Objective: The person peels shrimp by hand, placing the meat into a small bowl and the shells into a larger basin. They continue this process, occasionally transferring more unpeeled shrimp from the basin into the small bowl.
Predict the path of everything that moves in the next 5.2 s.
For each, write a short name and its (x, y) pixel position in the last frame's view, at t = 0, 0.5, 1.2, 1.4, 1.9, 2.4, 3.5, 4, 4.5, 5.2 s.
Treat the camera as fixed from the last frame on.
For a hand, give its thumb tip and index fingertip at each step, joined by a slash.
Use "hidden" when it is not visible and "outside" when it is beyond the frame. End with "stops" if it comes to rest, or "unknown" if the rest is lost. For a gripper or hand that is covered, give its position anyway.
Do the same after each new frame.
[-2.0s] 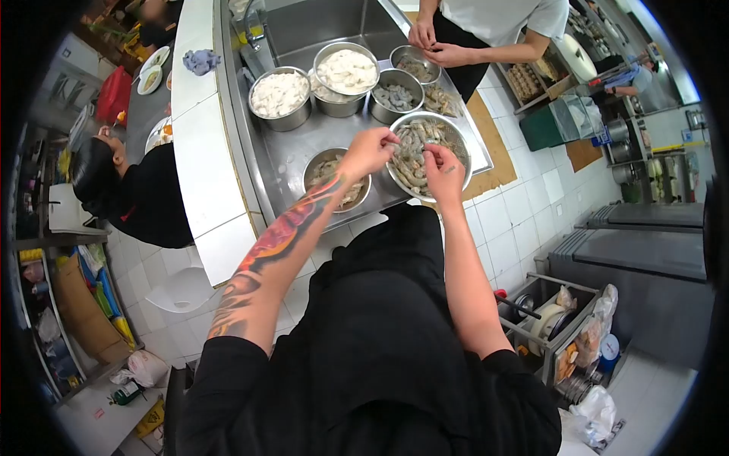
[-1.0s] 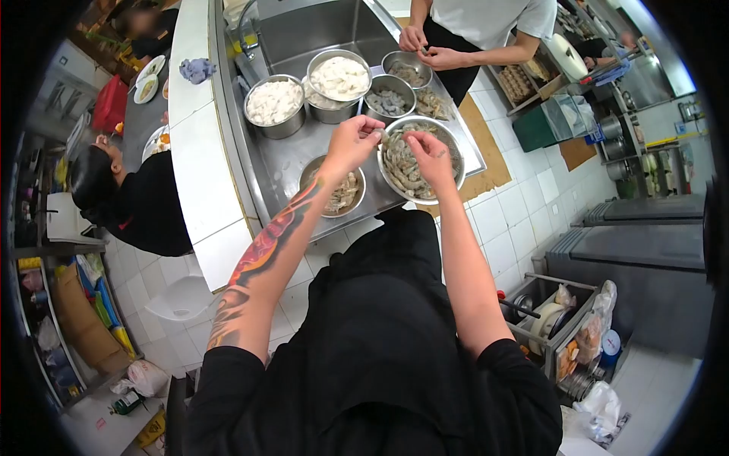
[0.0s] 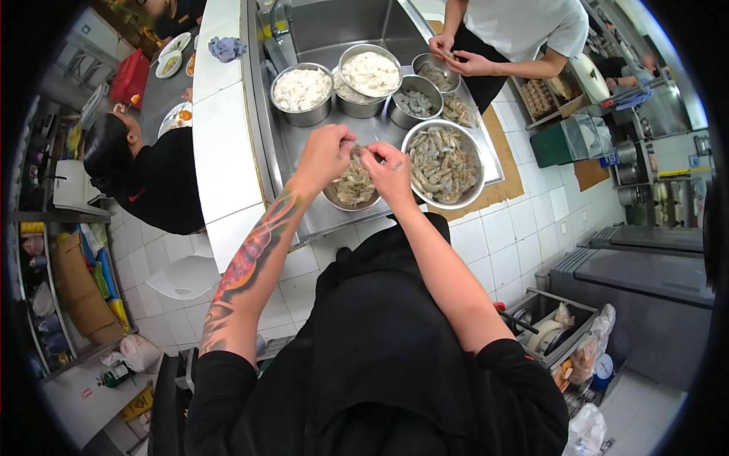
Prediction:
right hand: (361, 152)/(365, 148) (351, 154)/(351, 146) (361, 148)/(352, 143) (361, 145)/(353, 138) (362, 147)/(358, 139) (366, 149)/(356, 147) (364, 141)/(363, 138) (358, 145)/(352, 154) (366, 147)/(363, 153) (351, 146)/(351, 141)

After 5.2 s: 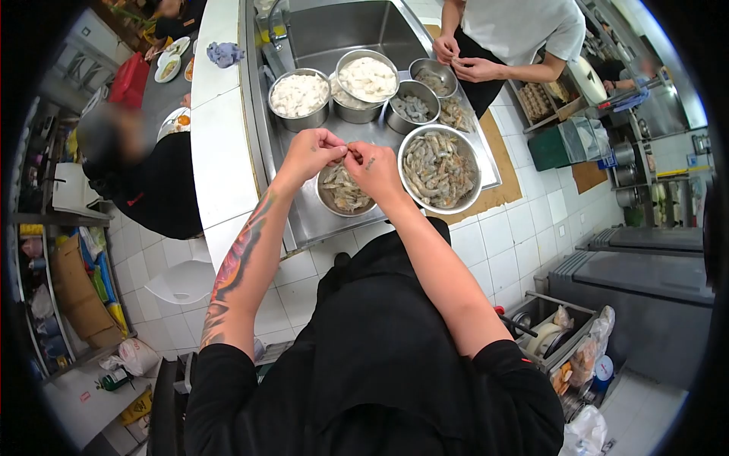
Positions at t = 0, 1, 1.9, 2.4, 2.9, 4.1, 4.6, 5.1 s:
raw grey shrimp: hidden hidden hidden hidden hidden (335, 146) (347, 145) (347, 138)
left hand: (344, 146)/(340, 144) (345, 140)/(344, 138) (348, 139)/(348, 135) (347, 128)/(345, 121) (349, 139)/(347, 132) (333, 142)/(334, 139) (341, 140)/(345, 131) (345, 137)/(348, 129)
right hand: (348, 151)/(348, 146) (350, 148)/(351, 143) (355, 144)/(347, 142) (438, 123)/(436, 121) (419, 146)/(425, 147) (346, 159)/(343, 153) (346, 151)/(348, 151) (349, 143)/(346, 141)

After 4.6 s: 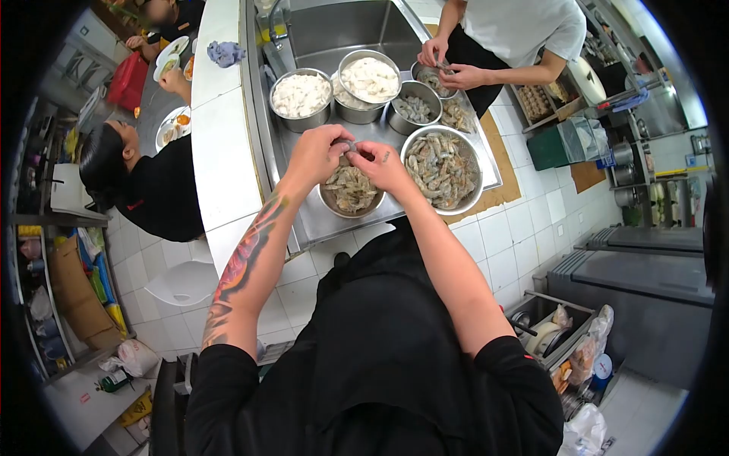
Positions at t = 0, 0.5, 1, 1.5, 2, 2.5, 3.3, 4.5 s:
left hand: (344, 143)/(349, 133) (349, 139)/(352, 131) (335, 139)/(338, 131) (343, 154)/(342, 149) (349, 144)/(347, 141) (348, 143)/(349, 140) (352, 145)/(351, 143) (343, 144)/(344, 138)

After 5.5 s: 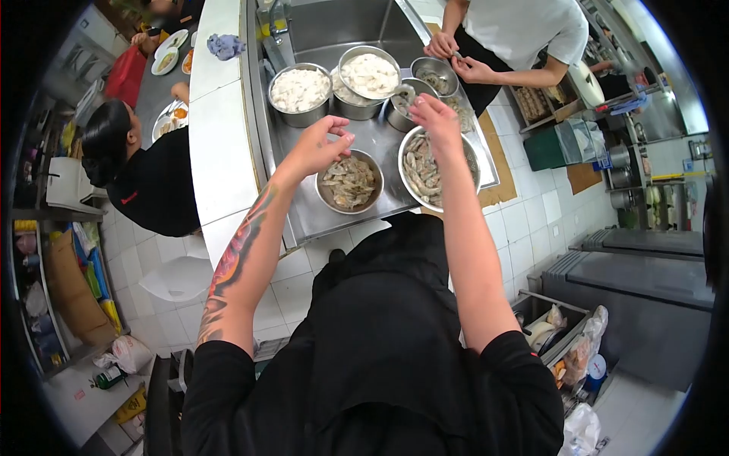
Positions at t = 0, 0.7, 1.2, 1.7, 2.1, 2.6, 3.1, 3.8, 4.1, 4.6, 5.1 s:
raw grey shrimp: hidden hidden (437, 189) (352, 146) (348, 145) (348, 138) (352, 147) (346, 152) (351, 153) (352, 145) (354, 146)
left hand: (352, 134)/(347, 122) (350, 140)/(345, 122) (353, 147)/(350, 132) (352, 139)/(350, 137) (341, 143)/(344, 132) (347, 136)/(352, 127) (347, 137)/(354, 134) (344, 149)/(340, 147) (347, 142)/(346, 141) stops
right hand: (419, 96)/(417, 93) (439, 183)/(441, 180) (432, 179)/(435, 179) (354, 151)/(351, 151) (357, 144)/(359, 136) (353, 140)/(349, 143) (359, 146)/(355, 150) (348, 154)/(346, 146) (356, 147)/(349, 144) stops

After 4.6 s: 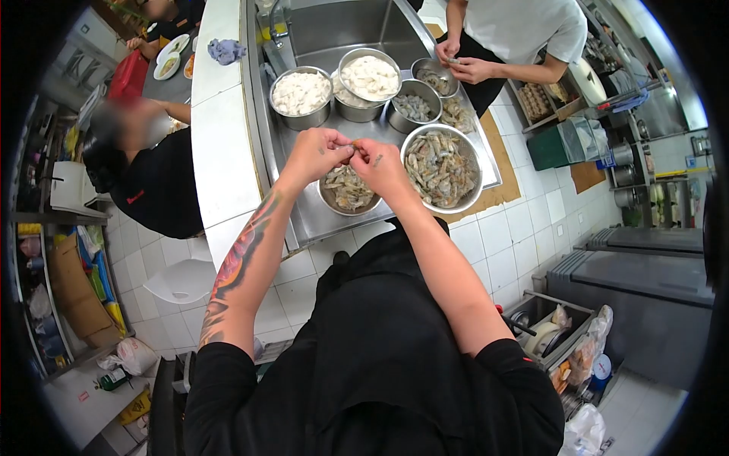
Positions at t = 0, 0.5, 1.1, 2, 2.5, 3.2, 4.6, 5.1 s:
left hand: (350, 146)/(349, 144) (349, 143)/(350, 139) (349, 138)/(348, 134) (343, 138)/(344, 133) (347, 140)/(348, 135) (345, 140)/(346, 139) (355, 144)/(359, 132) (351, 140)/(347, 121)
right hand: (356, 149)/(353, 145) (356, 148)/(353, 142) (368, 139)/(365, 135) (370, 157)/(364, 157) (362, 147)/(358, 158) (350, 148)/(350, 144) (361, 145)/(353, 143) (444, 127)/(445, 126)

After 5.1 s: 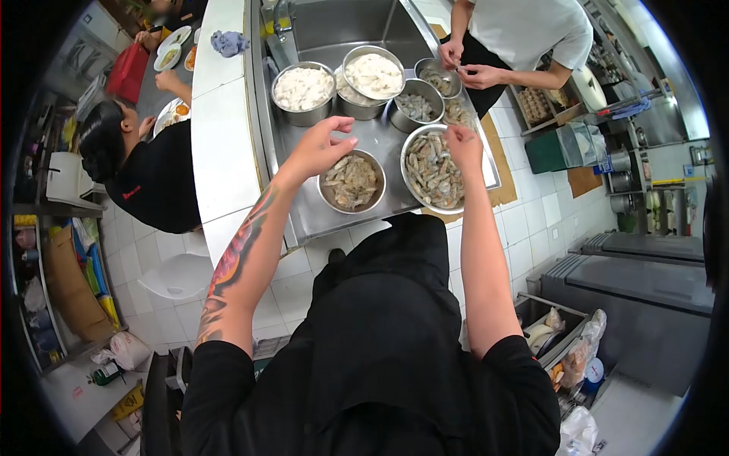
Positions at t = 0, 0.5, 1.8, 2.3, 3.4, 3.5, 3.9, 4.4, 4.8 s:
raw grey shrimp: hidden hidden (429, 146) (349, 153) (352, 152) (343, 141) (352, 146) stops
left hand: (355, 138)/(351, 119) (355, 148)/(353, 130) (362, 147)/(362, 129) (344, 145)/(343, 144) (345, 139)/(348, 132) (339, 134)/(343, 127) (349, 144)/(348, 138) stops
right hand: (446, 128)/(447, 127) (456, 150)/(456, 150) (431, 141)/(431, 141) (348, 164)/(350, 161) (357, 153)/(358, 156) (359, 153)/(358, 155) (354, 150)/(353, 139) (361, 146)/(349, 146) (362, 147)/(355, 144)

